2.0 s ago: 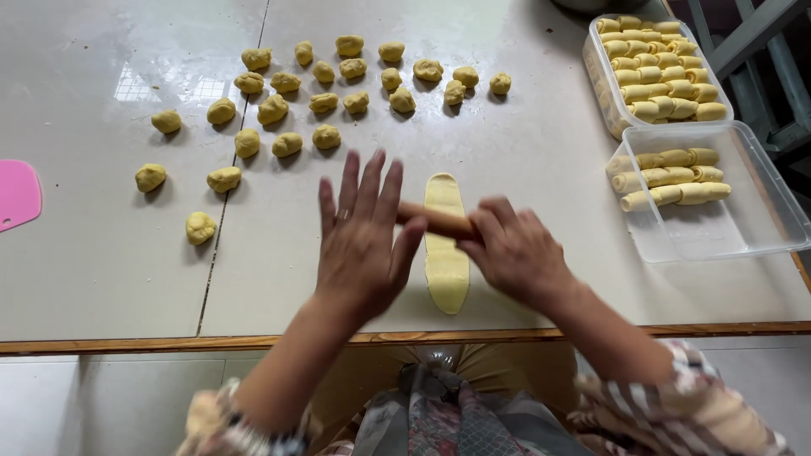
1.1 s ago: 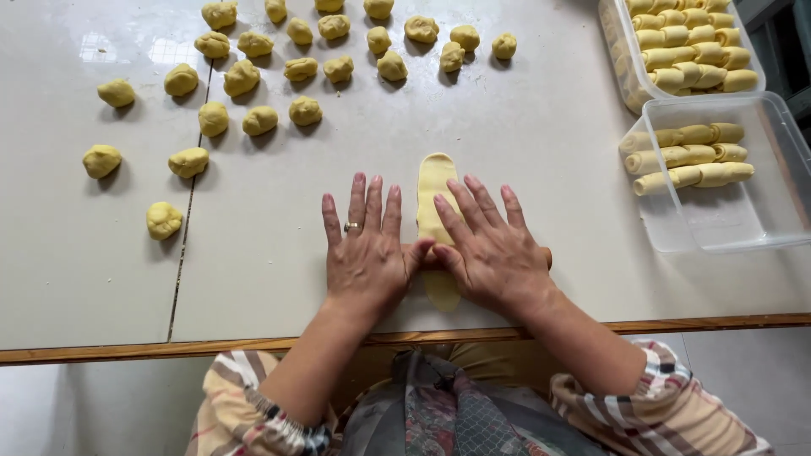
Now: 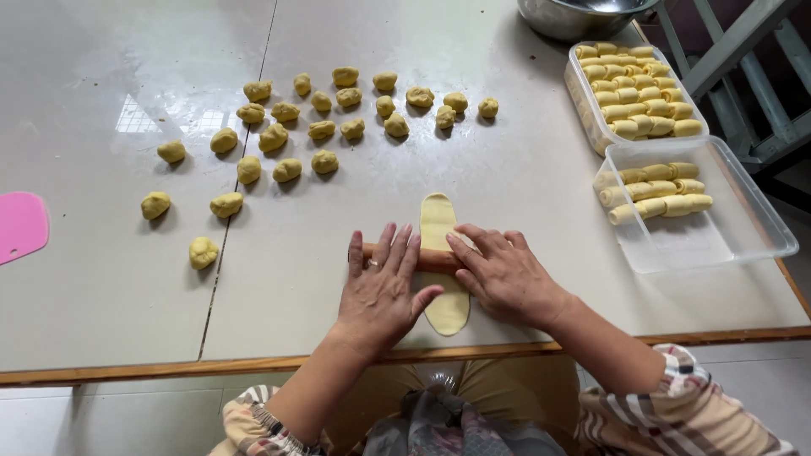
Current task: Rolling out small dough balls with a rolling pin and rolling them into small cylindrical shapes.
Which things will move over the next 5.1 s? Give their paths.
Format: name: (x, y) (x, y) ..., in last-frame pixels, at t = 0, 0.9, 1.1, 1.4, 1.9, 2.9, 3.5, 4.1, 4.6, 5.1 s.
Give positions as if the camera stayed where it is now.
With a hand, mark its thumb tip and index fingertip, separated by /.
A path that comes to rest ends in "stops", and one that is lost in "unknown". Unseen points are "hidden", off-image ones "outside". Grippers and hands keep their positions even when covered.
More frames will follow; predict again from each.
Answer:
wooden rolling pin: (441, 260) (431, 198) (432, 196) (431, 189) (430, 180) (507, 170) stops
yellow dough strip / roll: (442, 265) (441, 266) (443, 272) (443, 269) (442, 264) (441, 260) (443, 266) (443, 270) (440, 273) (440, 286)
left hand: (446, 293)/(418, 236) (423, 168)/(394, 133) (419, 165)/(395, 136) (412, 159)/(390, 128) (407, 128)/(386, 92) (418, 191)/(424, 181) (426, 209)/(428, 186) (388, 186)/(395, 178) (350, 175)/(358, 163) (348, 174)/(359, 161)
right hand: (457, 274)/(448, 238) (433, 182)/(434, 159) (432, 174)/(433, 152) (428, 167)/(430, 141) (423, 178)/(439, 158) (455, 200)/(431, 176) (458, 200)/(445, 181) (427, 226)/(417, 201) (391, 192)/(390, 174) (395, 305)/(395, 260)

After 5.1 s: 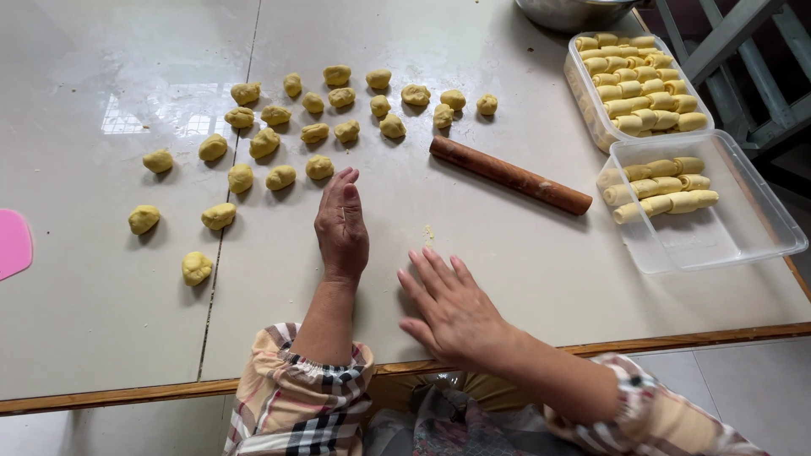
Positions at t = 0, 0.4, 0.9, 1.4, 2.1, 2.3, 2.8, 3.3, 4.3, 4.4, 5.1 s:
wooden rolling pin: (511, 175) (511, 175) (511, 175) (511, 175) (516, 182) (497, 221) (462, 242) (448, 234) (441, 201) (440, 196) (440, 179)
yellow dough strip / roll: (446, 300) (446, 314) (434, 279) (423, 244) (434, 245) (438, 246) (435, 245) (432, 244) (428, 235) (428, 233) (429, 229)
left hand: (347, 188)/(358, 172) (344, 189)/(353, 173) (348, 189)/(355, 172) (352, 188)/(354, 169) (459, 248)/(435, 213) (417, 245)/(370, 199) (426, 231)/(402, 211) (407, 188)/(381, 154) (420, 165)/(392, 128) (421, 167)/(401, 129) (416, 137)/(397, 97)
right hand: (400, 324)/(398, 274) (398, 255)/(399, 227) (467, 382)/(419, 349) (429, 237)/(434, 199) (520, 202)/(519, 170) (519, 246)/(503, 203) (450, 247)/(441, 218) (432, 207)/(433, 188) (426, 188)/(424, 168) (420, 181)/(419, 164) (427, 166)/(427, 147)

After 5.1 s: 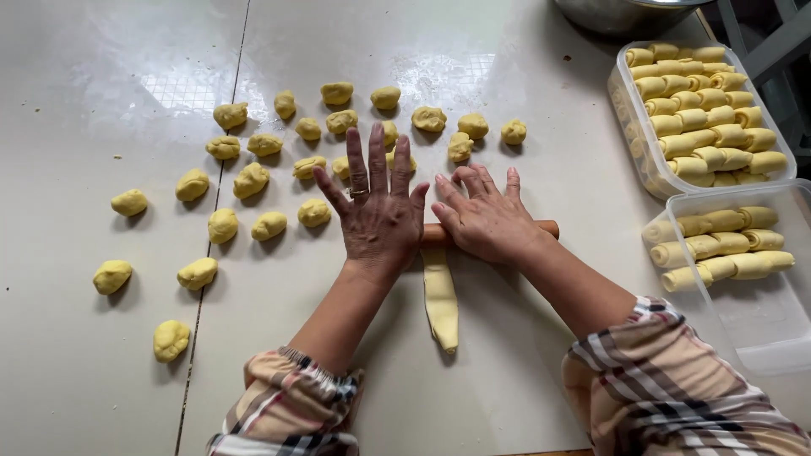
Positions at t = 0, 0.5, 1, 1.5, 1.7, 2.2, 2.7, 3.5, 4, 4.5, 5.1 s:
wooden rolling pin: (454, 232) (453, 232) (451, 275) (462, 328) (455, 319) (458, 364) (459, 388) (461, 345) (445, 288) (439, 269) (438, 249)
yellow dough strip / roll: (440, 289) (437, 287) (439, 285) (445, 297) (440, 294) (440, 311) (440, 318) (448, 345) (446, 323) stops
left hand: (425, 181)/(402, 135) (402, 189)/(364, 139) (427, 233)/(403, 205) (443, 342)/(417, 282) (425, 252)/(403, 225) (436, 372)/(411, 314) (441, 340)/(413, 287) (445, 375)/(409, 291) (426, 253)/(397, 208) (428, 245)/(397, 194) (429, 217)/(396, 171)
right hand: (438, 208)/(439, 180) (447, 247)/(455, 221) (454, 239)/(459, 227) (483, 345)/(484, 295) (447, 263)/(453, 231) (452, 376)/(454, 320) (450, 359)/(454, 311) (473, 334)/(457, 306) (431, 257)/(428, 216) (435, 239)/(438, 203) (440, 227)/(447, 192)

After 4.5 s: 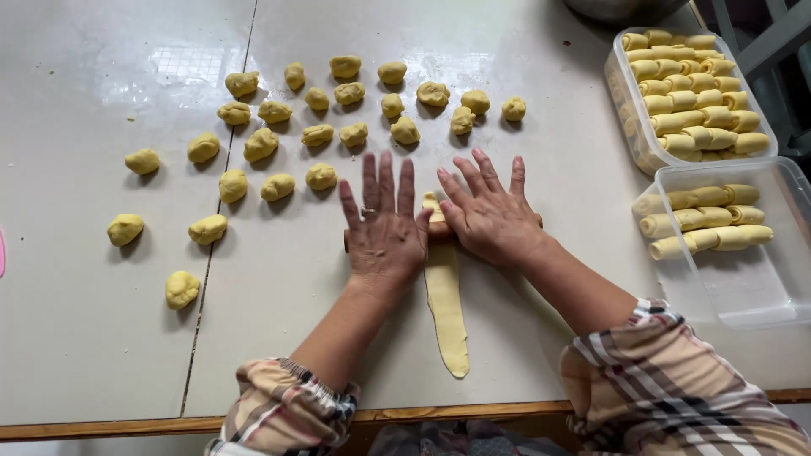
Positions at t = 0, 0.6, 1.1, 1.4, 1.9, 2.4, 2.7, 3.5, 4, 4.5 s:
wooden rolling pin: (444, 231) (442, 213) (441, 196) (438, 186) (441, 207) (447, 245) (453, 261) (446, 273) (450, 312) (450, 320)
left hand: (434, 208)/(406, 158) (435, 183)/(405, 139) (436, 149)/(391, 116) (429, 116)/(377, 82) (440, 178)/(401, 141) (444, 279)/(411, 221) (430, 284)/(409, 230) (427, 218)/(403, 192) (443, 295)/(411, 251) (434, 255)/(402, 226)
right hand: (440, 204)/(443, 173) (445, 194)/(452, 163) (433, 176)/(439, 142) (428, 154)/(437, 124) (440, 198)/(442, 164) (459, 289)/(455, 238) (485, 256)/(480, 221) (458, 235)/(470, 225) (447, 299)/(453, 256) (430, 276)/(435, 237)

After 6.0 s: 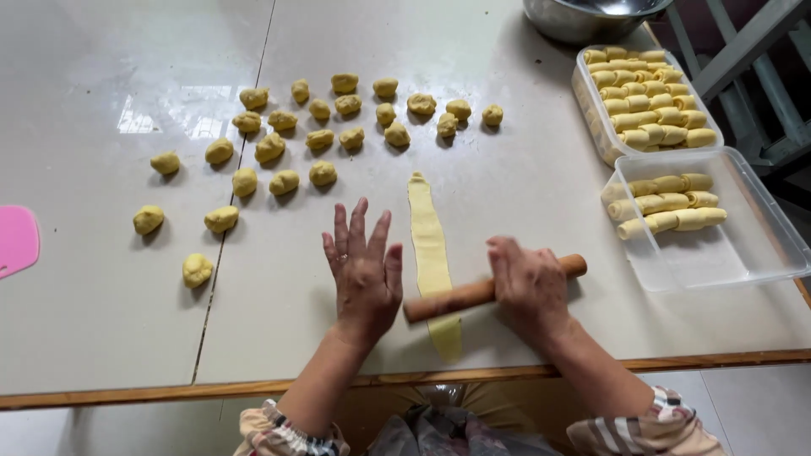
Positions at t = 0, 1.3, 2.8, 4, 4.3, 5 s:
wooden rolling pin: (497, 288) (540, 176) stops
yellow dough strip / roll: (432, 263) (434, 282) (437, 295) (443, 318) (445, 322) (455, 358)
left hand: (400, 247)/(388, 213) (421, 205)/(417, 200) (433, 247)/(423, 229) (458, 316)/(432, 283) (453, 341)/(438, 300) (470, 391)/(445, 346)
right hand: (489, 253)/(488, 247) (426, 202)/(427, 196) (430, 251)/(431, 236) (444, 316)/(440, 294) (449, 330)/(448, 313) (459, 378)/(453, 347)

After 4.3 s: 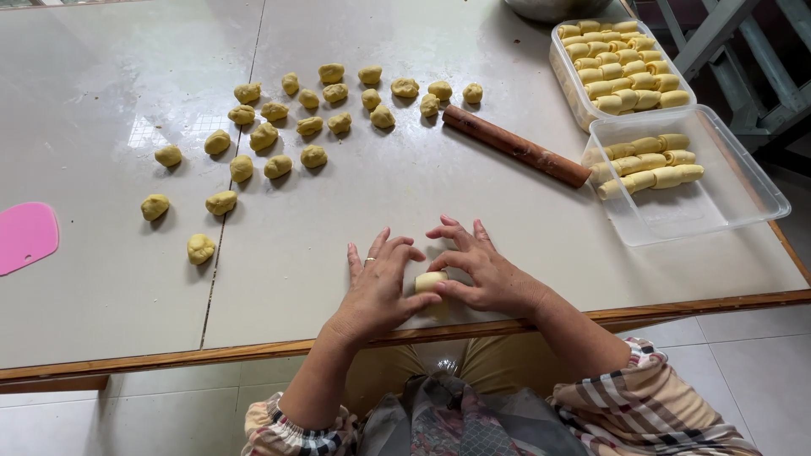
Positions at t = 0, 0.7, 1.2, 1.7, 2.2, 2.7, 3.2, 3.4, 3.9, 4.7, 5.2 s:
wooden rolling pin: (517, 146) (517, 146) (517, 146) (517, 146) (517, 146) (513, 147) (501, 169) (479, 208) (463, 234) (447, 230) (451, 221)
yellow dough strip / roll: (431, 285) (441, 317) (484, 315) (640, 207) (614, 202) stops
yellow dough ball: (313, 156) (313, 156) (313, 156) (313, 156) (313, 156) (363, 180) (419, 207) (433, 233) (430, 227) (428, 234) (428, 234)
left hand: (438, 301)/(423, 265) (455, 345)/(432, 307) (479, 353)/(474, 309) (455, 292)/(446, 260) (439, 278)/(427, 247) (324, 175)/(318, 150) (425, 223)/(410, 173) (446, 245)/(409, 190) (402, 212)/(395, 178) (417, 184)/(397, 166) (422, 183)/(403, 156)
right hand: (434, 292)/(433, 277) (445, 335)/(439, 306) (495, 331)/(485, 303) (639, 212)/(638, 194) (628, 214)/(620, 195) (515, 165)/(513, 130) (507, 189)/(504, 156) (493, 220)/(480, 191) (471, 240)/(445, 216) (436, 207)/(434, 188) (438, 206)/(437, 183)

